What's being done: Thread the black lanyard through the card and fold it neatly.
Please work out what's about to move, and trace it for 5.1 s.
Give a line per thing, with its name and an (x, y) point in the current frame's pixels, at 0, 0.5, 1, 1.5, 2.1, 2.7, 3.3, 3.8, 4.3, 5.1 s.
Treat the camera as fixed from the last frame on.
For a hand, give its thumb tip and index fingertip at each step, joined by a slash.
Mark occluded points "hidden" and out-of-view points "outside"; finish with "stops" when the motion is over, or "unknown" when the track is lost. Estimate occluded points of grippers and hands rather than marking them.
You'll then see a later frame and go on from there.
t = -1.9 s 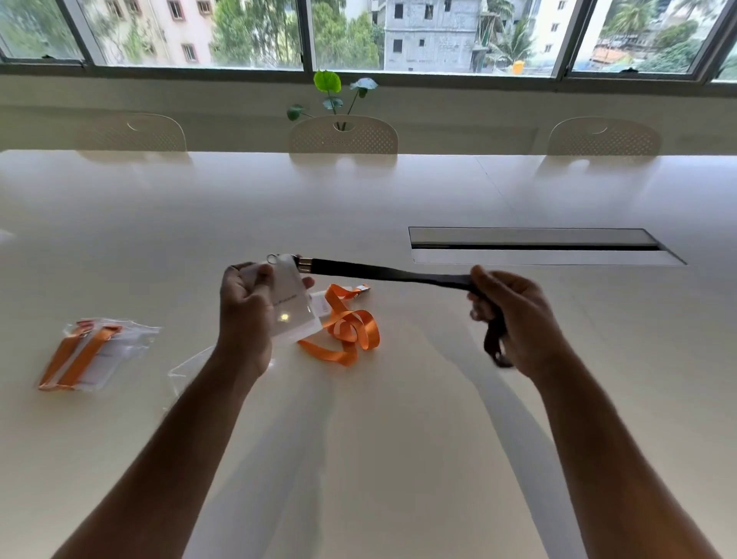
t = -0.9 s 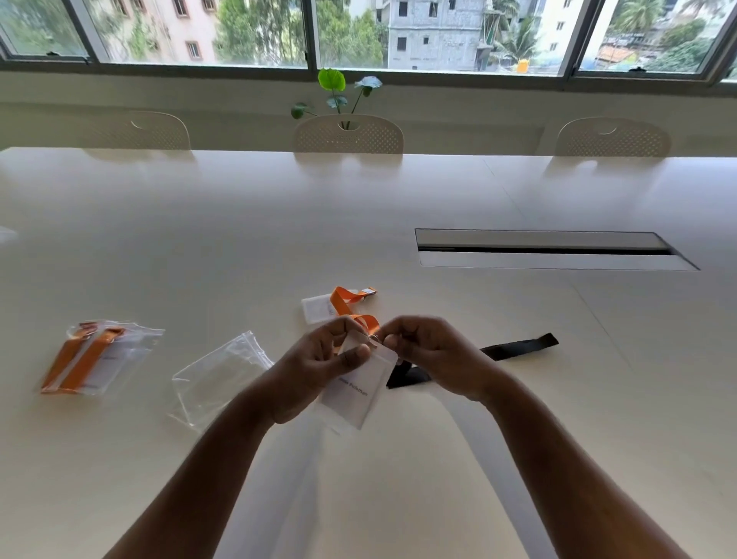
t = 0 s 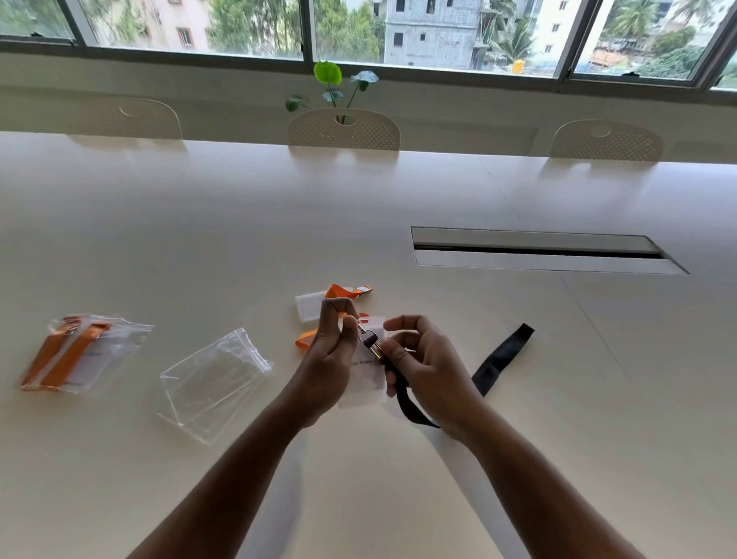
card holder with black lanyard: (366, 360) (360, 329) (349, 325) (348, 325) (379, 326) (352, 323) (347, 320) (387, 330) (372, 324) (355, 321)
left hand: (355, 314)/(362, 319) (339, 291)/(353, 306) (342, 305)/(333, 291) (339, 304)/(325, 293) (361, 321)/(399, 309) (311, 289)/(378, 291) (292, 285)/(355, 284) (374, 326)/(394, 302) (357, 308)/(391, 315) (358, 306)/(364, 284)
right hand: (384, 343)/(385, 329) (375, 343)/(353, 367) (366, 350)/(353, 385) (366, 354)/(357, 381) (384, 324)/(371, 354) (370, 343)/(351, 366) (376, 357)/(362, 377) (395, 334)/(385, 355) (384, 333)/(372, 362) (363, 346)/(361, 394)

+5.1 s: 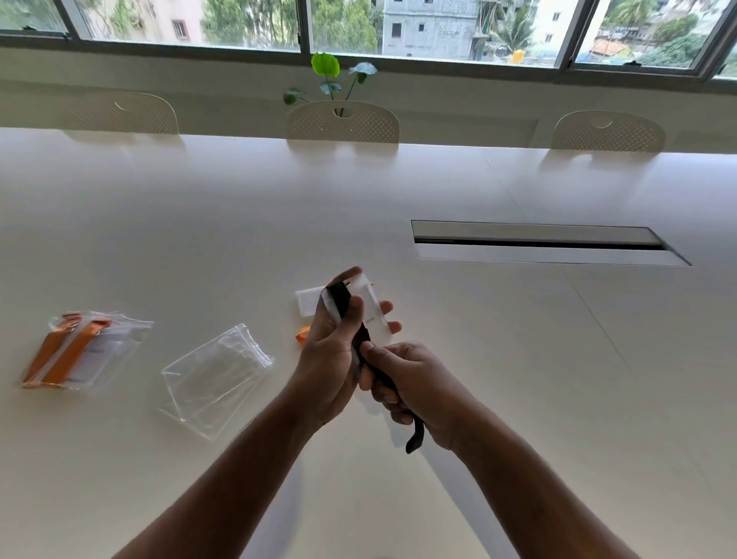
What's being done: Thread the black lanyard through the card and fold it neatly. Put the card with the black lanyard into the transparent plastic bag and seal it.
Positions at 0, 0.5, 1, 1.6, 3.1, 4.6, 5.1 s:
card holder with black lanyard: (356, 316) (346, 320) (384, 323) (356, 316) (393, 352) (446, 386) (446, 386)
transparent zip bag: (215, 377) (215, 377) (215, 377) (215, 377) (215, 377) (215, 377) (179, 374)
left hand: (359, 300)/(365, 278) (332, 294)/(326, 278) (363, 309)/(393, 303) (323, 281)/(355, 267) (377, 338)/(370, 315) (238, 380)/(227, 345) (226, 406)/(202, 354)
right hand: (364, 340)/(363, 388) (369, 357)/(352, 378) (396, 321)/(382, 346) (373, 339)/(359, 377) (434, 345)/(437, 331) (317, 368)/(318, 364) (239, 351)/(260, 337)

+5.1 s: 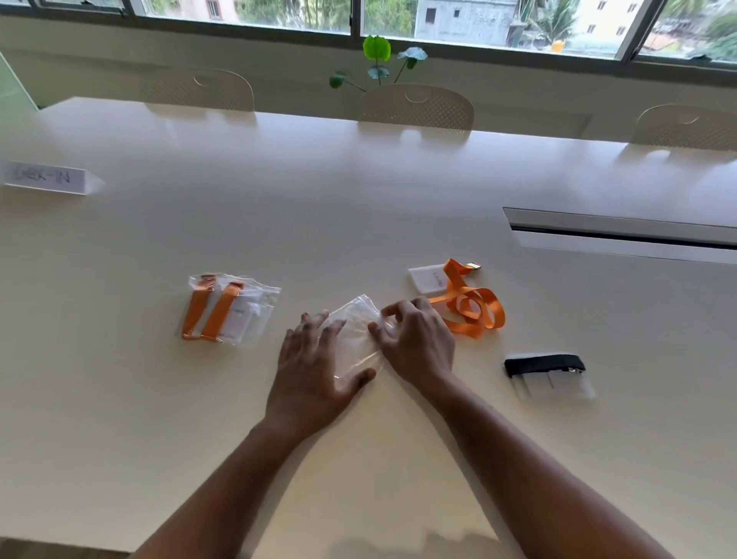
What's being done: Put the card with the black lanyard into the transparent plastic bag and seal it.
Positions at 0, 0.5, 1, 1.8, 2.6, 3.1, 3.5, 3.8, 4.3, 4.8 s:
transparent zip bag: (349, 334) (363, 319) (375, 315) (490, 309) (492, 309) (504, 311) (500, 293) (495, 295) (489, 306) (494, 310)
left hand: (371, 370)/(342, 320) (321, 352)/(347, 322) (389, 330)/(389, 323) (496, 321)/(494, 327) (506, 323)/(506, 321) (495, 325)/(491, 315) (506, 323)/(508, 308) (472, 276)/(438, 267) (452, 279)/(449, 278) (443, 284)/(456, 287)
right hand: (373, 320)/(386, 309) (396, 318)/(409, 302) (413, 330)/(412, 321) (494, 337)/(495, 337) (511, 326)/(523, 307) (530, 324)/(522, 321) (506, 332)/(509, 292) (509, 334)/(524, 279) (499, 326)/(497, 291) (508, 340)/(504, 287)

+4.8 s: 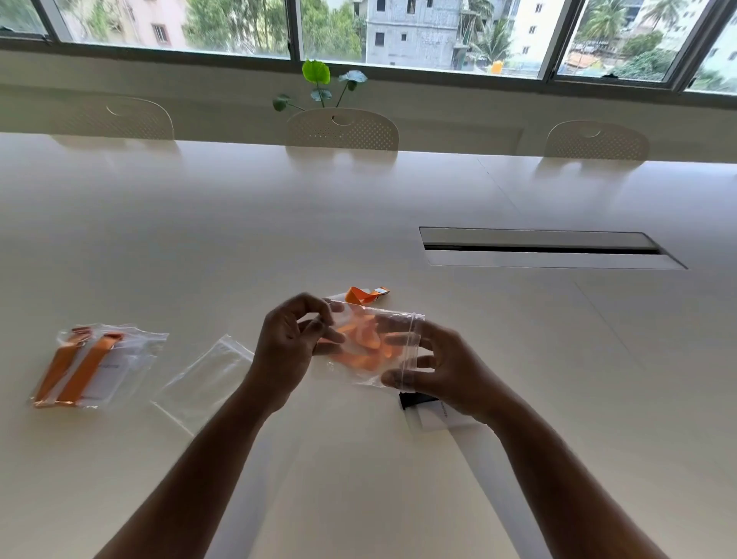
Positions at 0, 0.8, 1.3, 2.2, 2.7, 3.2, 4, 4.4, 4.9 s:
card holder with black lanyard: (435, 409) (435, 409) (435, 409) (435, 409) (490, 406) (536, 390) (581, 404) (482, 410) (376, 429)
transparent zip bag: (371, 345) (366, 357) (352, 357) (330, 411) (315, 418) (315, 418) (315, 418) (334, 411) (323, 410)
left hand: (324, 321)/(330, 325) (334, 355)/(338, 304) (337, 345)/(323, 301) (381, 458)/(371, 355) (430, 390)/(408, 397) (433, 369)/(433, 375) (455, 372)/(441, 358) (387, 459)/(369, 351) (360, 456)/(356, 357)
right hand: (383, 376)/(381, 319) (381, 386)/(378, 325) (382, 394)/(390, 331) (449, 365)/(450, 361) (466, 380)/(471, 377) (484, 372)/(489, 365) (503, 376)/(489, 363) (472, 384)/(463, 365) (423, 397)/(431, 376)

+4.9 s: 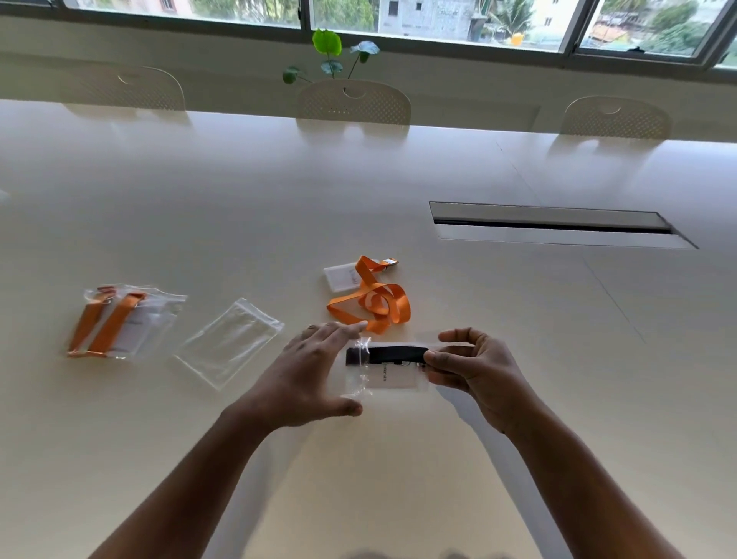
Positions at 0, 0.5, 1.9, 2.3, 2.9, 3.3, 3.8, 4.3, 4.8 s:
card holder with black lanyard: (388, 365) (359, 365) (433, 360) (431, 387) (423, 382) stops
transparent zip bag: (334, 367) (344, 371) (426, 371) (424, 390) (424, 381) stops
left hand: (368, 408)/(366, 319) (383, 414)/(372, 312) (422, 368)/(419, 341) (454, 360)/(446, 358) (419, 337)/(420, 339) (415, 340)/(421, 339) (416, 343)/(422, 339) (425, 339)/(428, 332) (428, 341)/(423, 337)
right hand: (429, 356)/(437, 339) (405, 363)/(423, 342) (472, 352)/(453, 343) (464, 359)/(448, 349) (485, 345)/(465, 355) (474, 340)/(466, 346) (460, 339)/(451, 346) stops

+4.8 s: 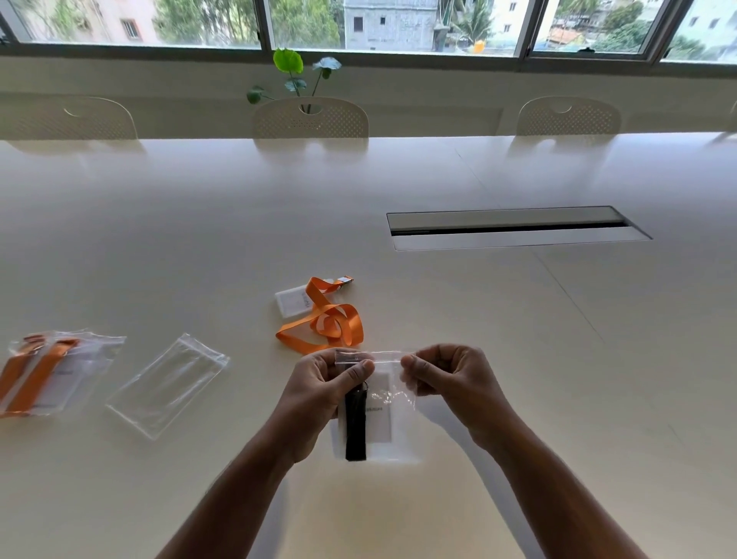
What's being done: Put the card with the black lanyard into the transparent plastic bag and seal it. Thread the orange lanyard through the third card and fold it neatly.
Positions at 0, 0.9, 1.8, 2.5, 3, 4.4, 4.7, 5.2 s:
card holder with black lanyard: (364, 415) (370, 401) (144, 377) (91, 373) (72, 377) stops
transparent zip bag: (375, 407) (380, 396) (161, 373) (107, 370) (90, 375) stops
card holder with orange lanyard: (319, 315) (319, 315) (319, 315) (319, 315) (319, 315) (340, 324) (368, 317) (365, 311)
left hand: (371, 366)/(370, 361) (371, 396)/(361, 375) (23, 377)/(22, 366) (47, 391)/(53, 348) (36, 392)/(45, 348) (319, 311)/(310, 283) (322, 321)/(292, 294) (313, 310)/(301, 292)
right hand: (406, 360)/(404, 369) (396, 365)/(392, 356) (150, 371)/(172, 349) (89, 362)/(129, 341) (127, 385)/(142, 368) (368, 340)/(360, 335) (430, 319)/(420, 310) (405, 307)/(394, 278)

